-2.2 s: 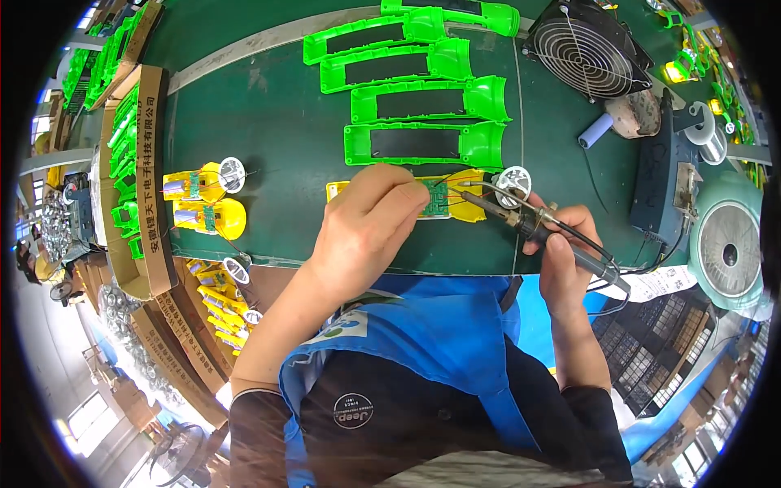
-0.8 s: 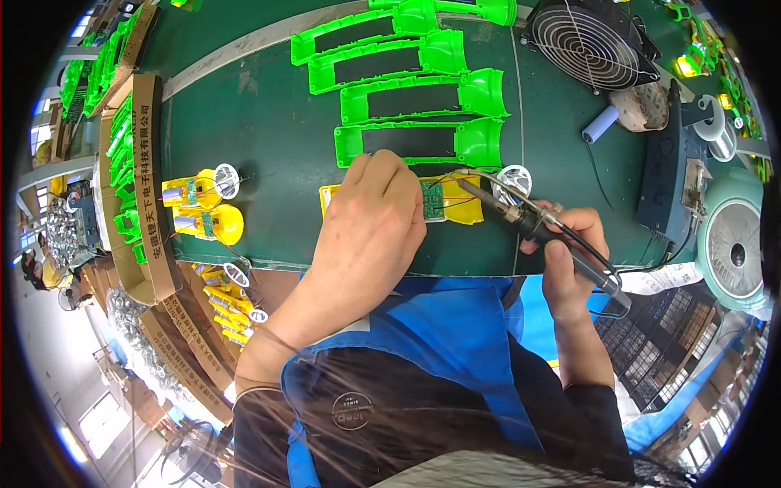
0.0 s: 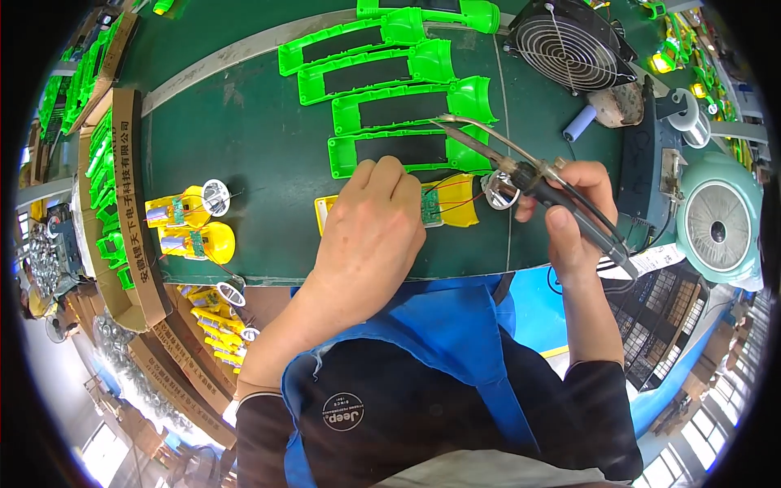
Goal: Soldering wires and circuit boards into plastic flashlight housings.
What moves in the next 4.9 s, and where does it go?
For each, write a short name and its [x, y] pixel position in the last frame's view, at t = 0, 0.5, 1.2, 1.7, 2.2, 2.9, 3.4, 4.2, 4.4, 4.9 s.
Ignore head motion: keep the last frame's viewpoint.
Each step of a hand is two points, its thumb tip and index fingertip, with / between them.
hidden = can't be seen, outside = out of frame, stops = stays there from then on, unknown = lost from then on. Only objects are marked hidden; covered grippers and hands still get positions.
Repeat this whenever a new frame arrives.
soldering iron with solder feeder: [543, 189] [532, 143] [528, 186] [503, 184] [513, 182] [537, 186] [539, 141] [546, 187] [544, 189] [560, 197]
yellow flashlight housing with circuit board: [421, 205] [353, 233] [376, 232] stops
green flashlight cover with solar panel: [409, 150] [410, 150] [433, 185] [433, 185] [433, 185] [433, 185] [446, 180] [410, 188] stops
left hand: [400, 215]/[403, 208] [448, 206]/[447, 194] [365, 181]/[364, 177] [373, 182]/[374, 176] [369, 183]/[378, 176] [373, 185]/[375, 178] [414, 216]/[419, 212] [416, 202]/[424, 193] [415, 199]/[425, 196] [418, 196]/[423, 193]
right hand: [555, 209]/[559, 176] [507, 154]/[522, 113] [522, 192]/[529, 173] [493, 174]/[493, 169] [508, 173]/[507, 168] [552, 185]/[544, 170] [552, 148]/[541, 123] [537, 178]/[534, 177] [531, 183]/[530, 177] [568, 186]/[555, 182]

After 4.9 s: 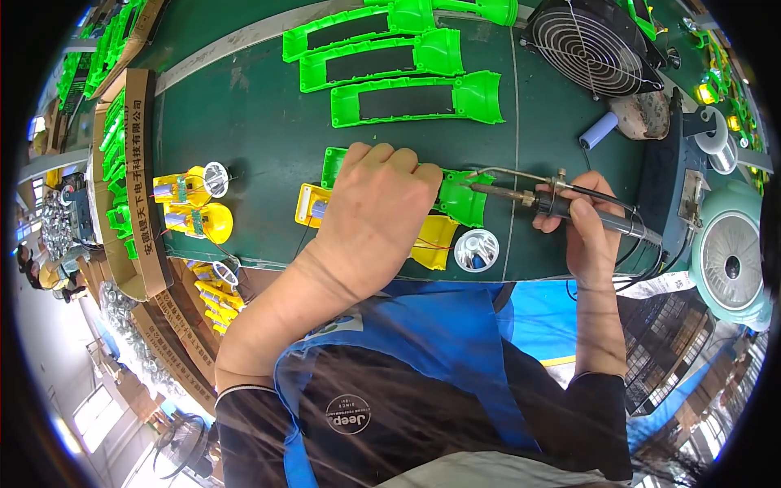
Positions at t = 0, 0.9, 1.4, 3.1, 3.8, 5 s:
soldering iron with solder feeder: [567, 209] [532, 211] [559, 208] [521, 235] [569, 169] [511, 163]
yellow flashlight housing with circuit board: [376, 224] [376, 224] [376, 224] hidden outside outside
green flashlight cover with solar panel: [416, 100] [416, 100] [416, 100] [416, 100] [416, 100] [444, 131]
left hand: [414, 192]/[419, 190] [321, 232]/[289, 219] [309, 247]/[305, 233] unknown
right hand: [577, 197]/[564, 192] [527, 231]/[549, 194] [571, 219]/[573, 190] [516, 228]/[516, 214] [564, 202]/[578, 157] [493, 197]/[510, 161]

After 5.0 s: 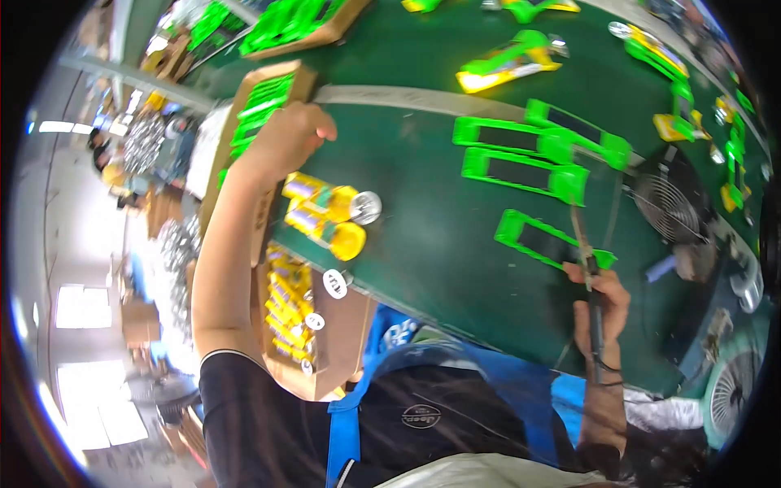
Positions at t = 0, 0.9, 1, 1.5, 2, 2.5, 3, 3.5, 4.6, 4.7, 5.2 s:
soldering iron with solder feeder: [591, 278] [614, 342] [613, 340] [614, 333] [612, 344] [606, 344] [609, 344] [635, 317] [598, 276] [602, 283] [608, 282]
yellow flashlight housing with circuit board: [320, 195] [498, 275] [508, 279] [528, 286] [536, 284] [541, 289] [543, 290] [545, 290] [490, 281] stops
green flashlight cover with solar panel: [553, 243] [539, 215] [539, 215] [539, 215] [539, 215] [539, 215] [539, 215] [539, 215] [555, 251] [556, 258] [556, 262]
left hand: [322, 137]/[335, 127] [468, 277]/[490, 254] [475, 282]/[494, 266] [518, 285]/[517, 277] [528, 296]/[534, 292] [524, 295]/[531, 288] [523, 291]/[530, 288] [524, 292]/[530, 288] [537, 277]/[541, 272] [533, 265]/[535, 260] [513, 242]/[514, 239]
right hand: [572, 300]/[590, 277] [634, 358]/[629, 341] [629, 353]/[623, 338] [632, 346]/[624, 335] [615, 341]/[619, 331] [603, 342]/[606, 332] [609, 340]/[613, 329] [637, 332]/[648, 310] [579, 275]/[597, 250] [582, 290]/[600, 264] [608, 273]/[606, 271]

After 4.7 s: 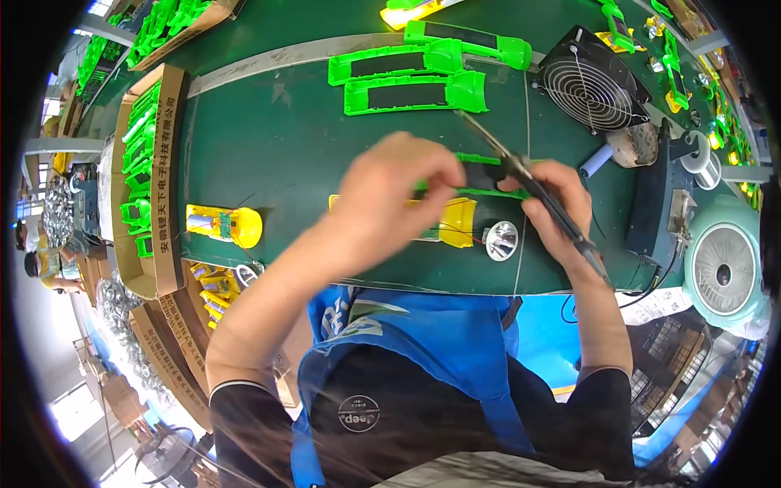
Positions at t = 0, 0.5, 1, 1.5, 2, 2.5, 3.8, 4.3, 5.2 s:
soldering iron with solder feeder: [537, 190] [544, 189] [543, 193] [559, 197] [576, 205] [535, 173] [578, 212] [534, 221] [537, 222]
green flashlight cover with solar panel: [473, 176] [475, 180] [475, 180] [475, 180] [480, 179] [455, 183] [442, 195] stops
left hand: [447, 189]/[447, 182] [419, 172]/[418, 168] [412, 172]/[418, 168] [411, 169]/[418, 168] [419, 174]/[427, 162] [466, 225]/[473, 212] [445, 203]/[447, 202] [446, 201]/[446, 201] [453, 204]/[446, 206]
right hand: [516, 203]/[528, 170] [541, 179]/[538, 177] [531, 184]/[529, 180] [564, 192]/[561, 182] [582, 205]/[577, 193] [545, 167]/[531, 152] [593, 213]/[583, 200] [525, 238]/[535, 202] [522, 211]/[525, 194]

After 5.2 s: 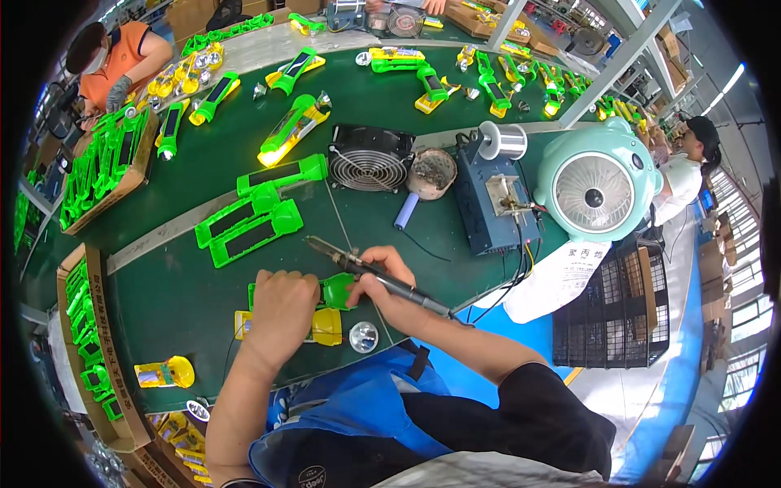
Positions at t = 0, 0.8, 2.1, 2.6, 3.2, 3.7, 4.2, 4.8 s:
soldering iron with solder feeder: [381, 278] [405, 273] [388, 280] [361, 223] [372, 246] [352, 254] [390, 238] [407, 276]
yellow flashlight housing with circuit board: [288, 326] [303, 328] [306, 324] [295, 328] [212, 171] stops
green flashlight cover with solar panel: [305, 293] [308, 289] [308, 289] [308, 289] [198, 164] [207, 166] stops
yellow flashlight housing with circuit board: [165, 373] [165, 373] [165, 373] [165, 373] [165, 373] [165, 373] [262, 328] [293, 299]
green flashlight cover with solar panel: [255, 235] [255, 235] [255, 235] [255, 235] [307, 265] [300, 265] [278, 245] [278, 245]
left hand: [313, 296]/[309, 300] [288, 333]/[293, 325] [295, 328]/[293, 329] [273, 298]/[264, 278] [200, 204]/[175, 186] [122, 336]/[129, 314] [251, 342]/[248, 312] [299, 291]/[297, 273]
right hand: [363, 277]/[363, 263] [403, 267]/[397, 262] [386, 274]/[383, 269] [356, 232]/[356, 208] [356, 257]/[362, 233] [352, 278]/[349, 252] [390, 259]/[396, 224] [411, 272]/[408, 267]

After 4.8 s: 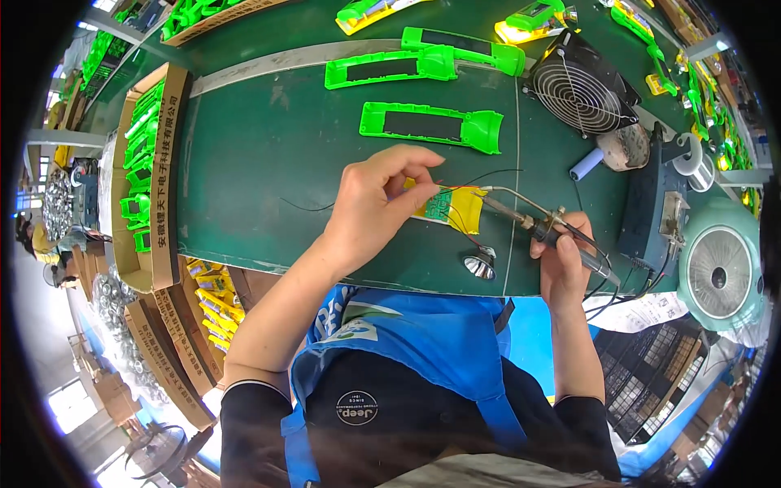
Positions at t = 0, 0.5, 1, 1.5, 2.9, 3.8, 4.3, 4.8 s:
soldering iron with solder feeder: [555, 238] [531, 249] [525, 253] [531, 248] [518, 196] [506, 187] [525, 190] [546, 197]
yellow flashlight housing with circuit board: [427, 203] [425, 199] [428, 202] [430, 201] [387, 216] stops
green flashlight cover with solar panel: [430, 126] [430, 126] [430, 126] [430, 126] [442, 180] [450, 184] stops
left hand: [432, 192]/[442, 170] [415, 207]/[419, 199] [414, 204]/[418, 198] [414, 202]/[417, 198] [378, 177]/[376, 179] [385, 176]/[390, 172] [386, 175]/[387, 175] [390, 170]/[388, 170]
right hand: [565, 237]/[559, 226] [525, 247]/[531, 235] [514, 252]/[527, 241] [530, 248]/[536, 234] [496, 197]/[509, 174] [495, 175]/[498, 175] [522, 181]/[523, 177] [550, 195]/[546, 184]

